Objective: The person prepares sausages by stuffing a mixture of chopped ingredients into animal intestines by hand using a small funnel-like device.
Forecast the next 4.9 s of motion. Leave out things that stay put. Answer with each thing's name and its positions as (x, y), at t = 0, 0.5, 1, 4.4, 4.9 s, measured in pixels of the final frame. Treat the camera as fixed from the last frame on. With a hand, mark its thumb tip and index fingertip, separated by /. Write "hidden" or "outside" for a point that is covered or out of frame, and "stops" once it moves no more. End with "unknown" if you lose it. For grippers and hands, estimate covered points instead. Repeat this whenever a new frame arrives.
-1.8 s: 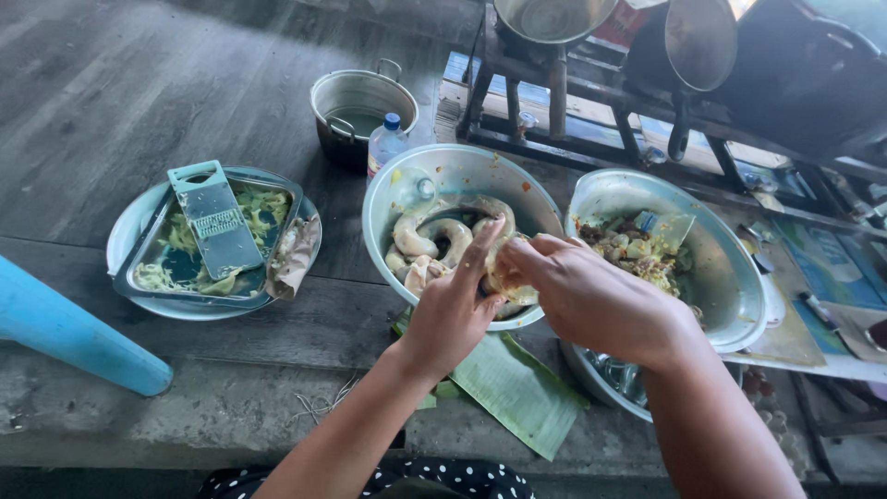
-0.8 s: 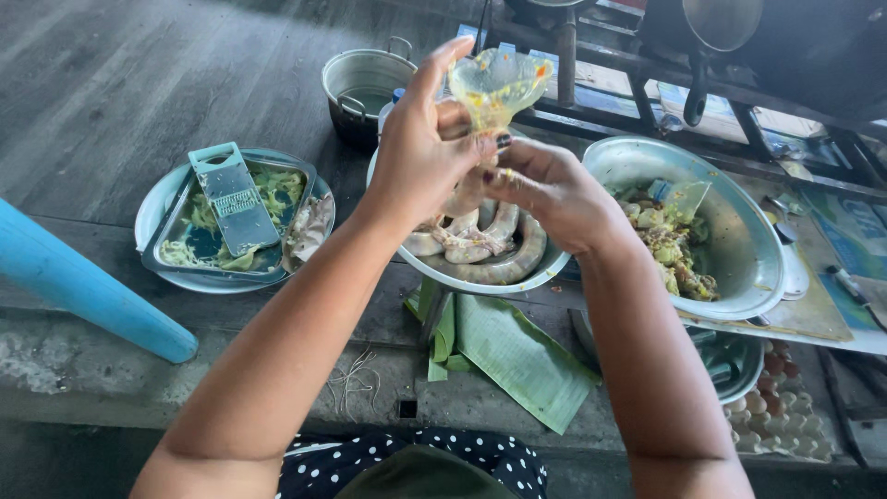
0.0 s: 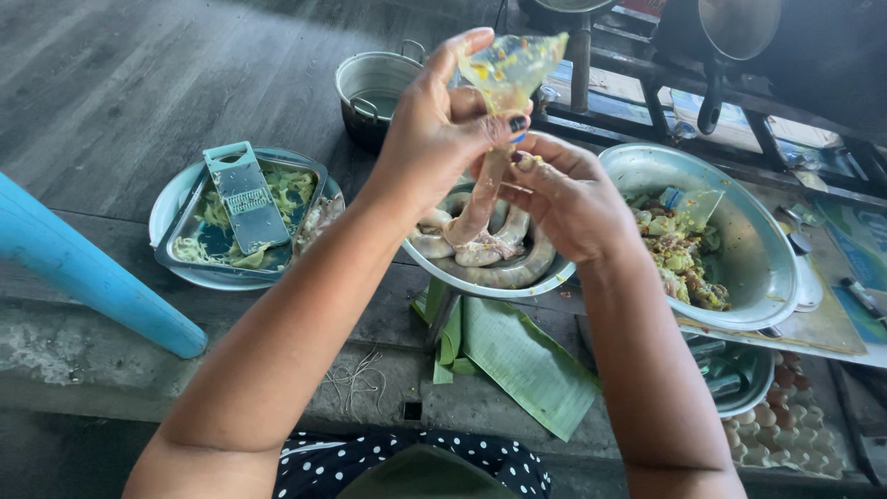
cut plastic bottle funnel: (510, 75) (459, 22) (385, 1) hidden hidden
stuffed intestine sausage: (485, 238) (466, 235) (465, 234) (485, 231) (478, 237)
left hand: (512, 124)/(487, 35) (479, 60)/outside (377, 11)/outside unknown
right hand: (518, 164)/(498, 146) (487, 215)/(471, 214) (516, 173)/(501, 189) (588, 33)/(574, 65) (463, 154)/(459, 162)

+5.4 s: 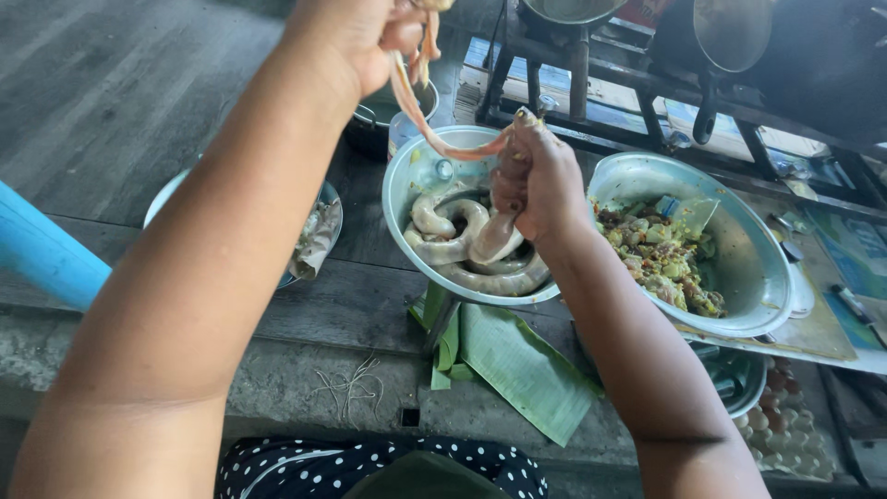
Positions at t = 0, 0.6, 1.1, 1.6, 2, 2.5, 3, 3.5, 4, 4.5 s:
cut plastic bottle funnel: hidden (519, 19) (571, 95) (530, 193) (513, 205) (446, 174) (529, 219) (533, 245) (542, 260) (536, 258)
stuffed intestine sausage: (474, 241) (479, 243) (490, 245) (491, 274) (487, 280) (490, 247) (497, 274) (469, 230) stops
left hand: outside/(407, 1) (509, 59)/(512, 21) (567, 122)/(569, 91) (516, 212)/(533, 188) (500, 224)/(512, 200) (444, 200)/(423, 139) (520, 252)/(516, 187) (531, 280)/(520, 190) (530, 292)/(534, 218) (528, 293)/(529, 219)
right hand: (519, 121)/(513, 152) (501, 142)/(489, 154) (547, 230)/(551, 218) (523, 263)/(530, 240) (526, 270)/(520, 249) (594, 253)/(594, 240) (570, 269)/(593, 214) (555, 273)/(567, 239) (683, 311)/(678, 292) (674, 257)/(672, 230)

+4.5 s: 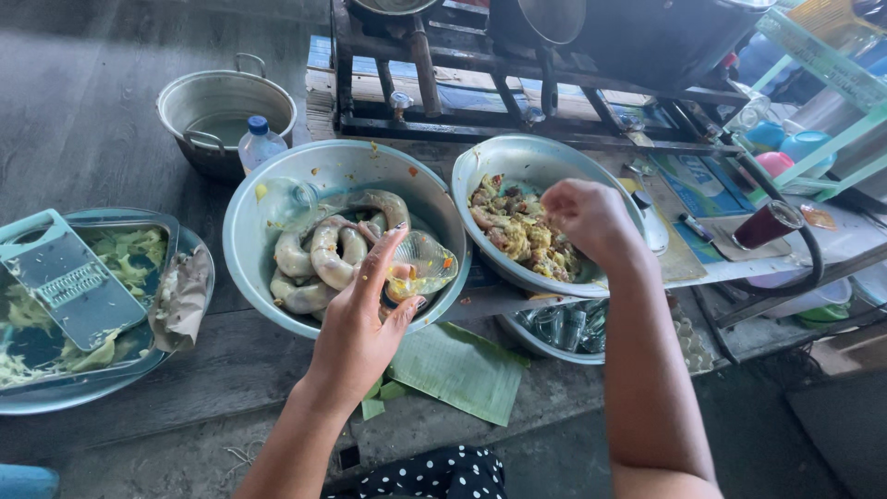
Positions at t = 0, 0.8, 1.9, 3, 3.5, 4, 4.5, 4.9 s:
right hand: (546, 222)/(539, 197) (555, 211)/(545, 189) (543, 213)/(528, 171) (523, 220)/(510, 192) (584, 221)/(570, 219) (539, 235)/(520, 221) (553, 210)/(538, 207) (502, 198)/(482, 185)

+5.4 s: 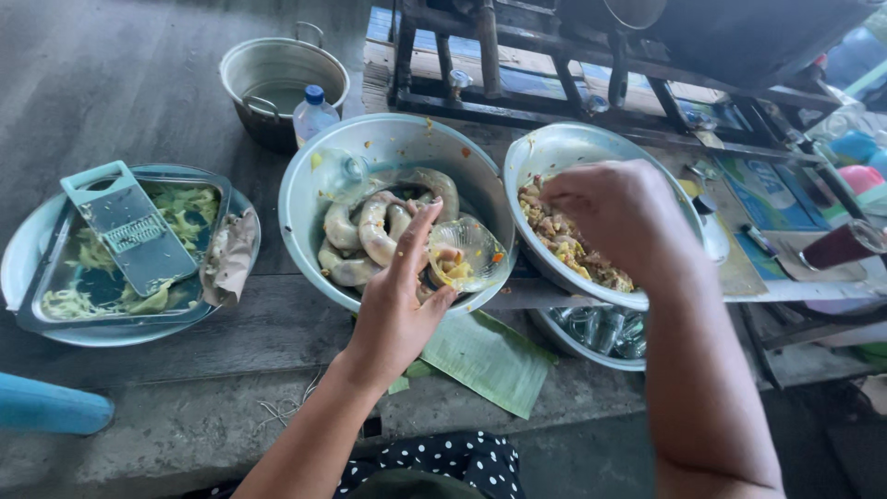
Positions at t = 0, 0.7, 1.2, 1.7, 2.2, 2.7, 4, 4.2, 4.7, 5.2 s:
right hand: (548, 213)/(538, 201) (614, 194)/(603, 183) (606, 212)/(593, 200) (567, 218)/(559, 204) (503, 237)/(491, 219) (523, 243)/(508, 229) (496, 291)/(444, 292) (514, 269)/(453, 265) (577, 184)/(556, 184) (594, 213)/(583, 202)

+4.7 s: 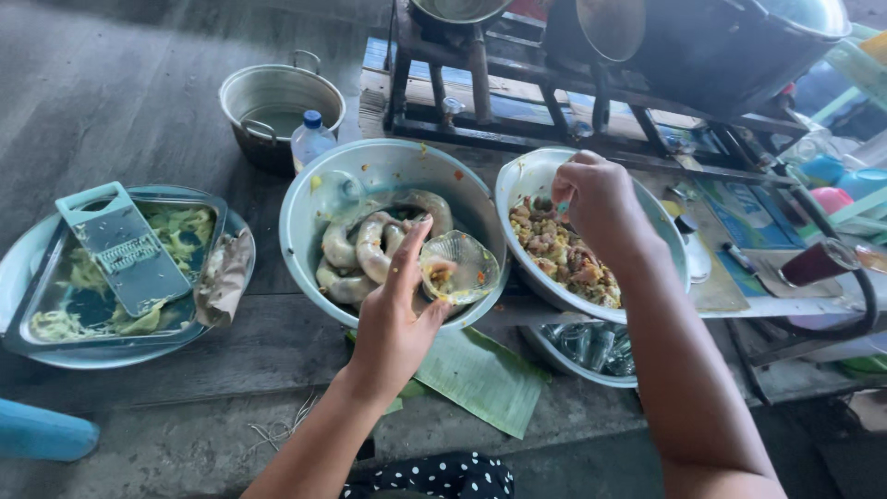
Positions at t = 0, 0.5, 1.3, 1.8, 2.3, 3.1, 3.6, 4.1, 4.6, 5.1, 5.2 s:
cut plastic bottle funnel: (456, 269) (460, 272) (451, 277) (464, 290) (462, 278) (414, 249) (445, 271) (448, 287) (455, 271) stops
stuffed intestine sausage: (374, 247) (379, 248) (368, 250) (378, 250) (380, 248) (420, 279) (364, 249) (367, 250) stops
left hand: (450, 304)/(424, 222) (453, 305)/(429, 223) (451, 313)/(431, 230) (453, 310)/(438, 230) (451, 313)/(431, 228) (411, 265)/(368, 192) (441, 296)/(418, 215) (449, 304)/(431, 222) (448, 304)/(424, 220) stops
right hand: (565, 201)/(545, 201) (582, 229)/(571, 218) (495, 297)/(449, 295) (508, 283)/(468, 272) (594, 272)/(582, 260) (494, 231)/(481, 215) (482, 279)/(435, 269) (482, 283)/(441, 280) (599, 252)/(575, 235) (586, 235)/(582, 219) (586, 237)/(583, 224)

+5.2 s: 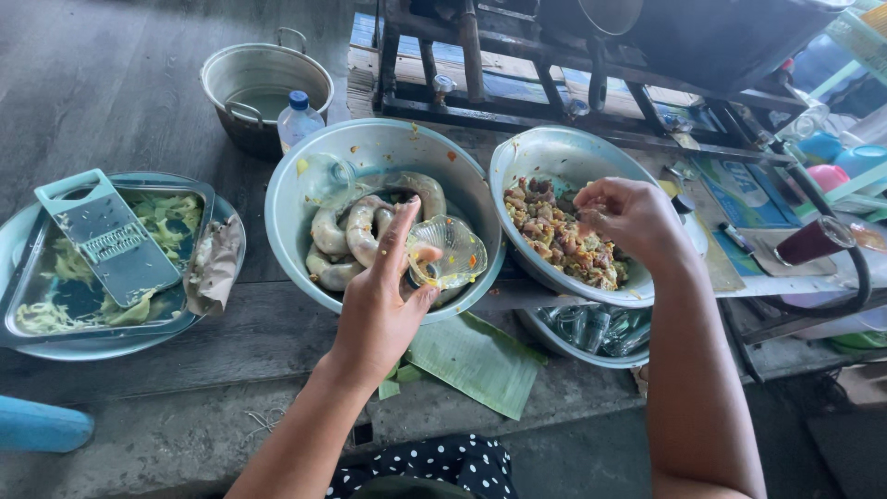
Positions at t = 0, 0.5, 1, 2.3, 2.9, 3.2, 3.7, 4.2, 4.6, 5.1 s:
cut plastic bottle funnel: (445, 254) (448, 255) (447, 257) (429, 270) (337, 175) (424, 227) (428, 233) (373, 176) (414, 224) (422, 221)
stuffed intestine sausage: (363, 231) (365, 233) (363, 233) (352, 240) (401, 250) (393, 251) (382, 251) (413, 251) (426, 264) (404, 253)
left hand: (440, 288)/(412, 202) (443, 290)/(415, 205) (440, 291)/(413, 203) (436, 294)/(417, 209) (359, 211)/(296, 130) (424, 258)/(387, 177) (425, 257)/(383, 177) (390, 214)/(338, 127) (425, 261)/(384, 183) (429, 258)/(386, 182)
right hand: (584, 217)/(581, 204) (582, 227)/(572, 201) (589, 199)/(582, 183) (468, 291)/(435, 295) (601, 202)/(580, 190) (594, 222)/(586, 215) (589, 199)/(584, 191) (583, 227)/(570, 207) (587, 207)/(579, 191) (533, 121)/(527, 105)

